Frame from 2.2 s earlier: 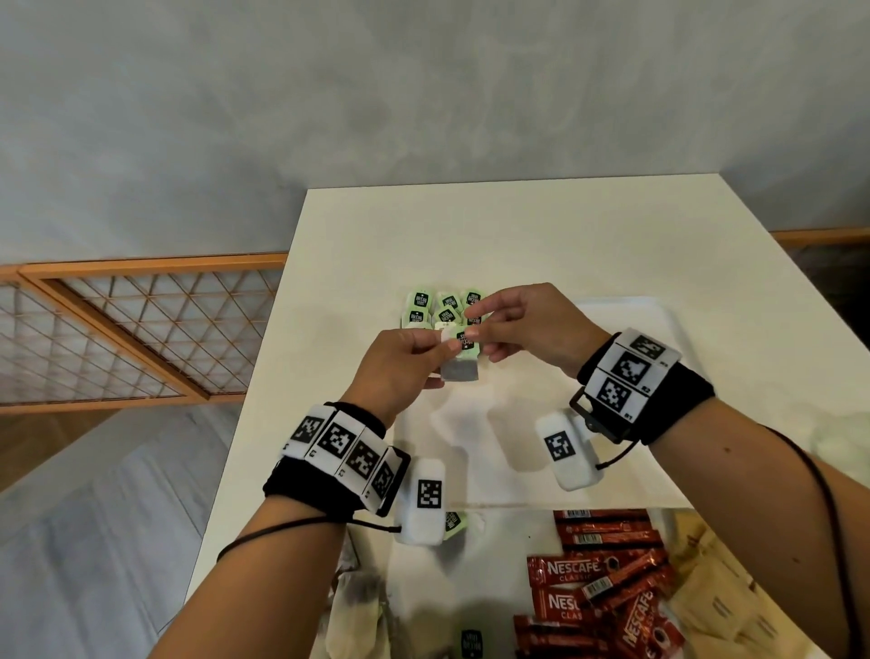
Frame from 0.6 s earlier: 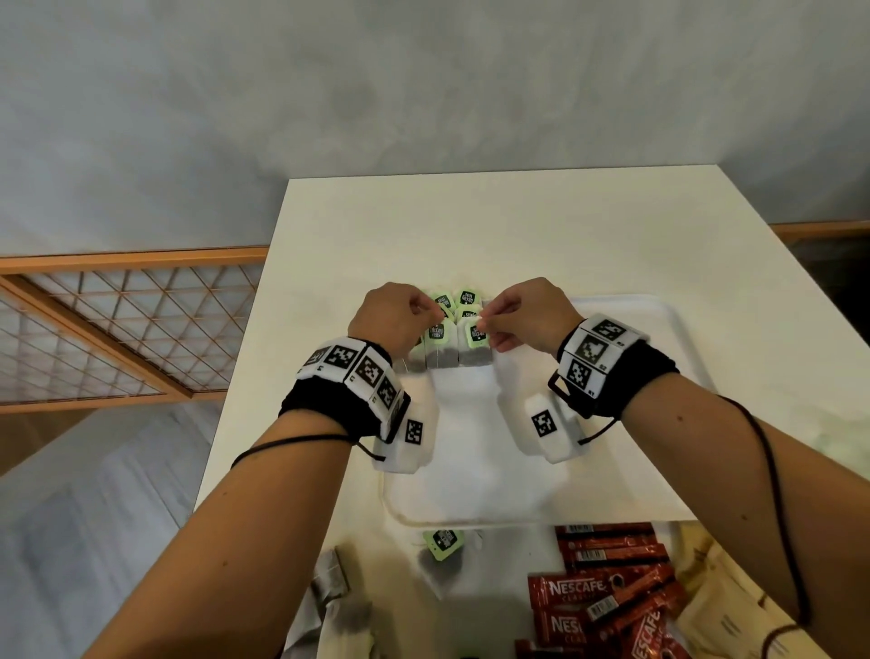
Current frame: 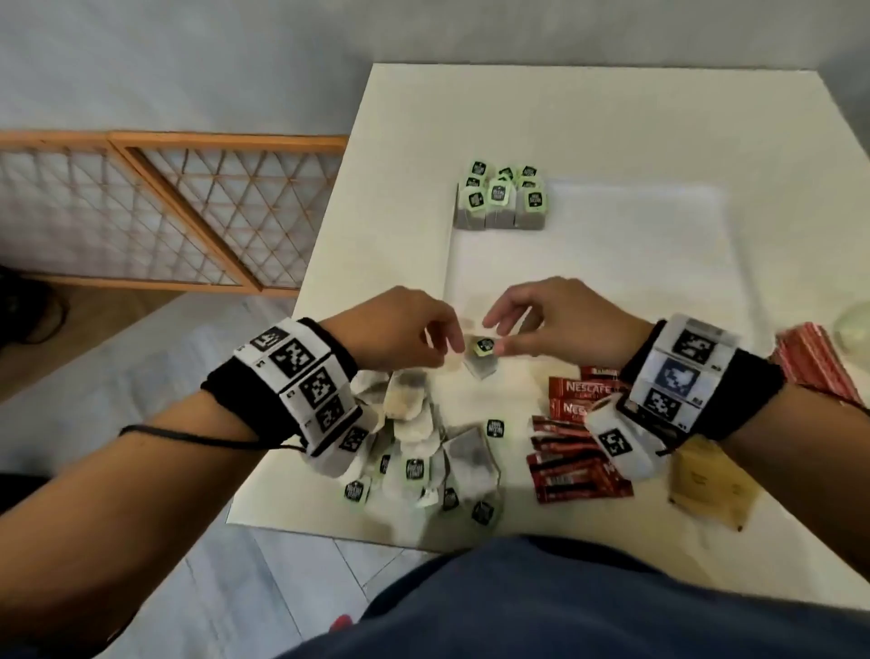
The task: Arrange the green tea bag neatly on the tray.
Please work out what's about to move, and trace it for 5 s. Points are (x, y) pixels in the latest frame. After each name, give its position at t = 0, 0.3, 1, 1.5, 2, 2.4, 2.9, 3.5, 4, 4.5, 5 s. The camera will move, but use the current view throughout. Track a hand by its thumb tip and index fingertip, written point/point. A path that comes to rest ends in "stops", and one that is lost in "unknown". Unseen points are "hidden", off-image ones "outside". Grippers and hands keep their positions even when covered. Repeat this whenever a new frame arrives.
tea bag with green tag: hidden hidden hidden hidden (510, 345) (544, 325) (551, 288) (550, 274) (538, 223) (533, 216) (494, 225)
tea bag with green tag: hidden hidden hidden hidden hidden hidden hidden hidden (482, 248) (448, 234) (472, 256)
left hand: (444, 359)/(461, 346) (402, 471)/(451, 400) (479, 319)/(501, 391) (440, 345)/(451, 352) (474, 314)/(485, 326) (544, 289)/(532, 307) (550, 261)/(524, 276) (547, 255)/(521, 270) (483, 230)/(467, 246) (443, 217)/(432, 233) (473, 238)/(463, 252)
right hand: (492, 351)/(488, 327) (460, 481)/(451, 421) (479, 366)/(486, 328) (485, 428)/(463, 395) (524, 329)/(510, 322) (553, 297)/(556, 275) (537, 286)/(562, 277) (565, 261)/(562, 247) (555, 214)/(562, 210) (546, 210)/(546, 206) (501, 220)/(505, 212)

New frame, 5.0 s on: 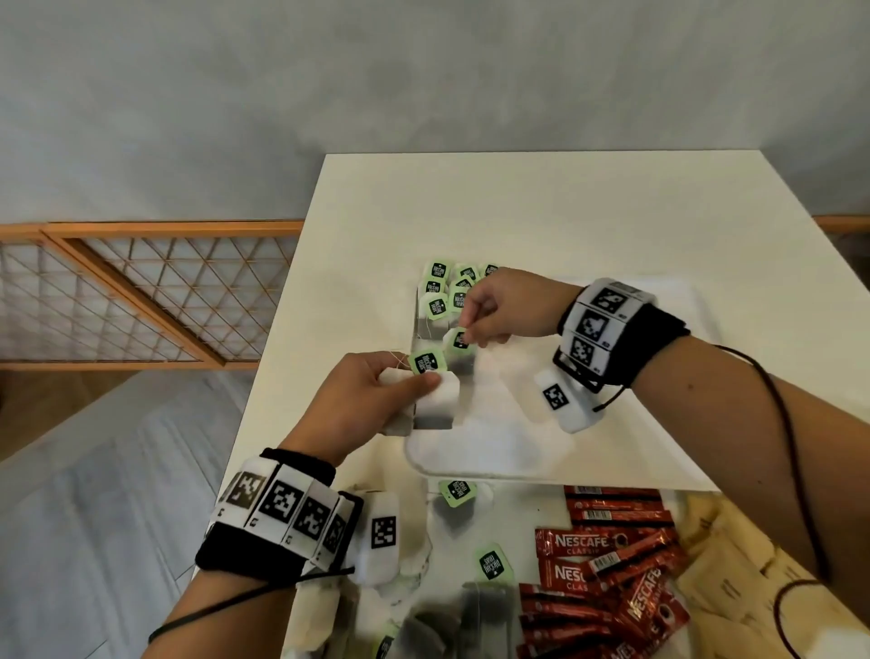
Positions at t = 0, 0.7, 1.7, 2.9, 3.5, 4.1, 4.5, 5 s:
tea bag with green tag: (458, 351) (431, 327) stops
tea bag with green tag: (435, 395) (431, 397) (478, 394) (475, 393) (464, 330) stops
tea bag with green tag: hidden hidden hidden (388, 378) (385, 381) (466, 408) (485, 404) (487, 389)
left hand: (435, 375)/(425, 390) (430, 378)/(427, 387) (478, 367)/(472, 375) (405, 337)/(407, 352) (409, 347)/(413, 362) (516, 392)/(509, 414) (513, 396)/(510, 403) (514, 392)/(506, 375)
right hand: (466, 339)/(469, 332) (437, 314)/(437, 307) (495, 403)/(471, 387) (484, 376)/(489, 376) (470, 316)/(471, 311) (500, 357)/(461, 358) (535, 337)/(520, 321) (507, 373)/(516, 369)

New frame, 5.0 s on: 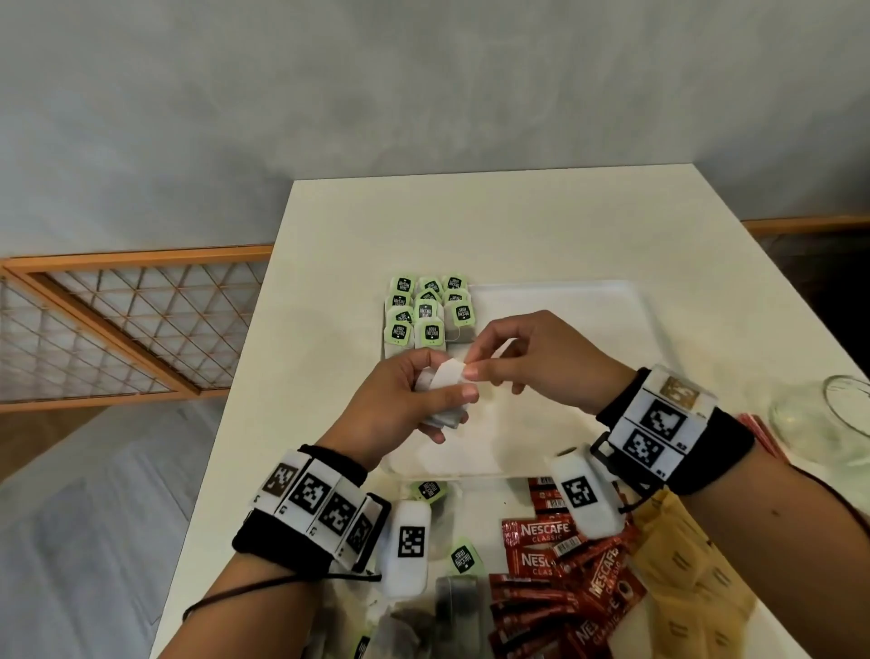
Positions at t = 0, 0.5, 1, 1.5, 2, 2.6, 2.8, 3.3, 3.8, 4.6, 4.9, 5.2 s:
tea bag with green tag: (446, 390) (461, 386) (448, 396) (452, 374) (459, 371) (460, 340) (460, 340) (460, 336) stops
tea bag with green tag: hidden (423, 407) (423, 412) (427, 404) (430, 396) (404, 373) (406, 374) (425, 377) (428, 378) (439, 357) (443, 363) (436, 381)
left hand: (471, 390)/(464, 376) (454, 366)/(459, 376) (442, 372)/(447, 382) (446, 355)/(451, 360) (432, 350)/(451, 350) (401, 351)/(394, 355) (407, 355)/(400, 363) (414, 360)/(421, 360) (411, 353)/(429, 357) (421, 353)/(432, 343) (429, 359)/(437, 356) (429, 367)/(443, 365)
right hand: (463, 373)/(471, 369) (489, 405)/(461, 357) (488, 396)/(489, 390) (466, 358)/(479, 360) (469, 355)/(472, 356) (464, 330)/(470, 323) (460, 330)/(468, 320) (441, 314)/(416, 332) (460, 369)/(443, 364) (442, 342)/(450, 341) (444, 348)/(450, 348) (446, 359)/(447, 356)

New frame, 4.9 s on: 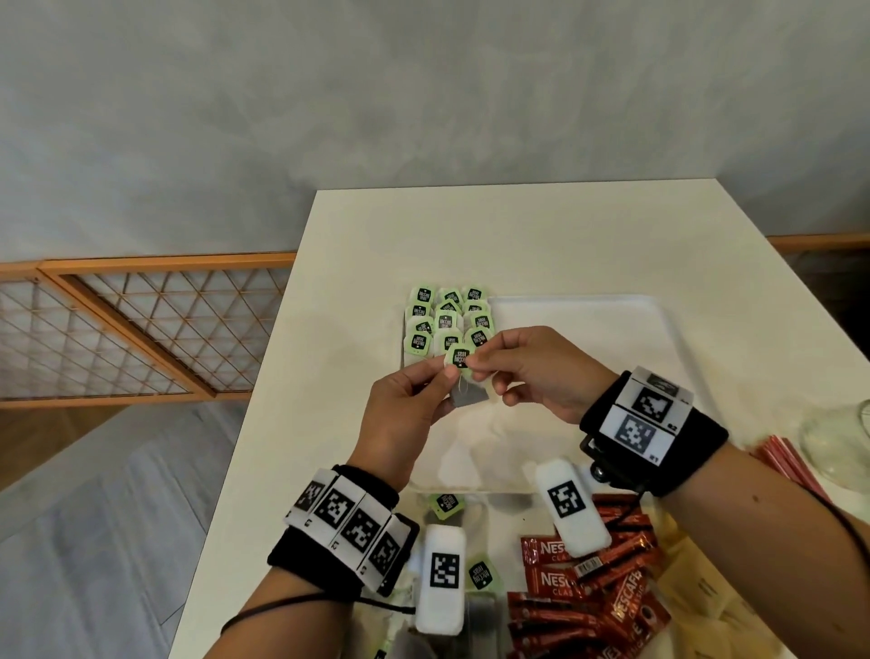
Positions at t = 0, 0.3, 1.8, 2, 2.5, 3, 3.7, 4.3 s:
tea bag with green tag: (465, 375) (458, 393) (420, 363) stops
bunch of tea bags: hidden hidden hidden hidden outside (435, 602) (412, 583) (402, 552)
left hand: (451, 370)/(458, 368) (451, 378)/(465, 378) (405, 344)/(405, 347) (399, 351)/(398, 348) outside/(435, 605) (446, 610)/(441, 575) (450, 498)/(468, 513) (412, 537)/(423, 545)
right hand: (467, 361)/(472, 360) (468, 371)/(469, 368) (485, 365)/(504, 360) (484, 383)/(497, 371) (468, 640)/(462, 555) (484, 587)/(460, 539) (453, 558)/(461, 546) (487, 590)/(500, 563)

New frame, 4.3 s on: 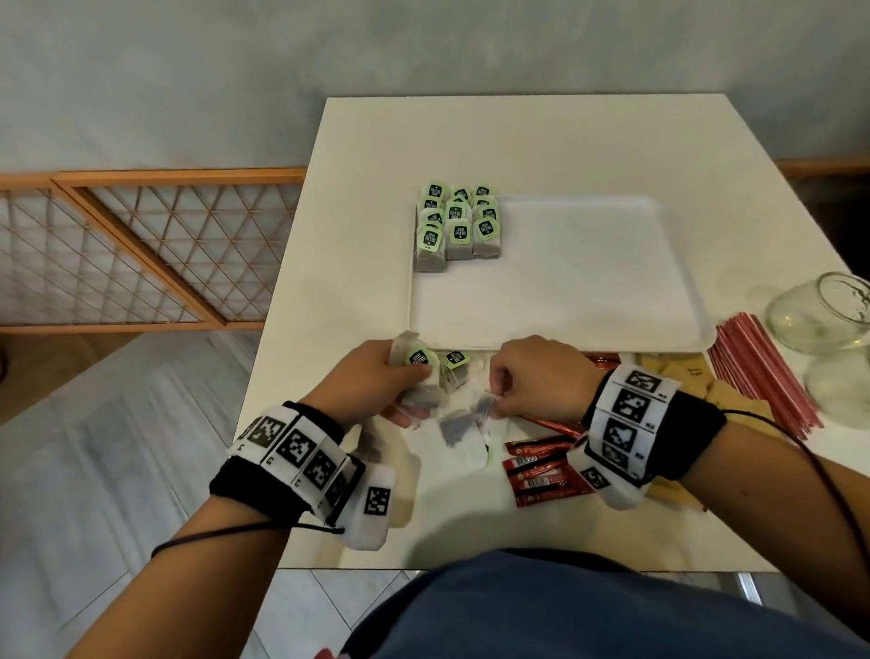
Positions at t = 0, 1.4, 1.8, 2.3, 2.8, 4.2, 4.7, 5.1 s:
tea bag with green tag: (455, 367) (497, 357) (520, 355) (536, 344) (536, 335) (493, 237) (493, 220) (493, 220)
tea bag with green tag: hidden hidden hidden hidden hidden hidden (451, 287) (476, 278)
bunch of tea bags: (417, 376) (454, 388) (491, 380) (499, 364) (494, 365) (433, 280) (434, 261) (448, 262)
left hand: (426, 366)/(435, 375) (464, 353)/(475, 369) (518, 351)/(518, 352) (522, 320)/(522, 328) (513, 311)/(517, 321) (442, 243)/(452, 252) (459, 249)/(469, 248) (467, 238)/(480, 241)
right hand: (487, 413)/(498, 395) (517, 361)/(523, 354) (544, 361)/(537, 361) (536, 327)/(529, 313) (558, 338)/(552, 321) (495, 247)/(495, 234) (490, 216)/(491, 213) (467, 280)/(490, 270)

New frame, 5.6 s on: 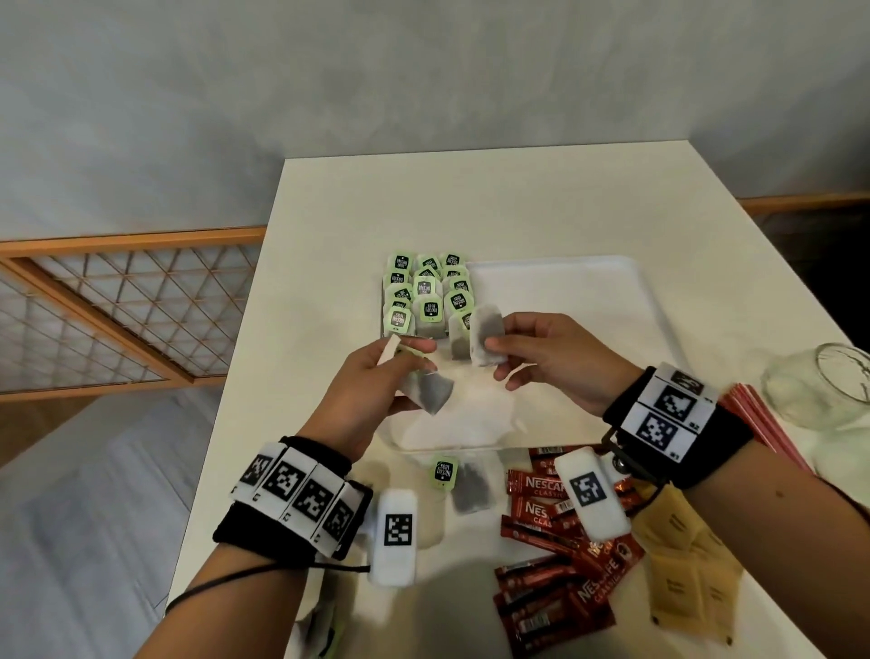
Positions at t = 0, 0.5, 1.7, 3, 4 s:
tea bag with green tag: (487, 336) (470, 355) (465, 351) (461, 364) (453, 363)
bunch of tea bags: (421, 380) (427, 384) (409, 380) (395, 373) (402, 375)
left hand: (422, 357)/(437, 351) (466, 342)/(465, 346) (440, 336)/(437, 344) (389, 340)/(374, 369) (401, 342)/(388, 371)
right hand: (486, 344)/(482, 345) (478, 358)/(467, 355) (467, 345)/(480, 343) (462, 369)/(467, 358) (454, 371)/(460, 357)

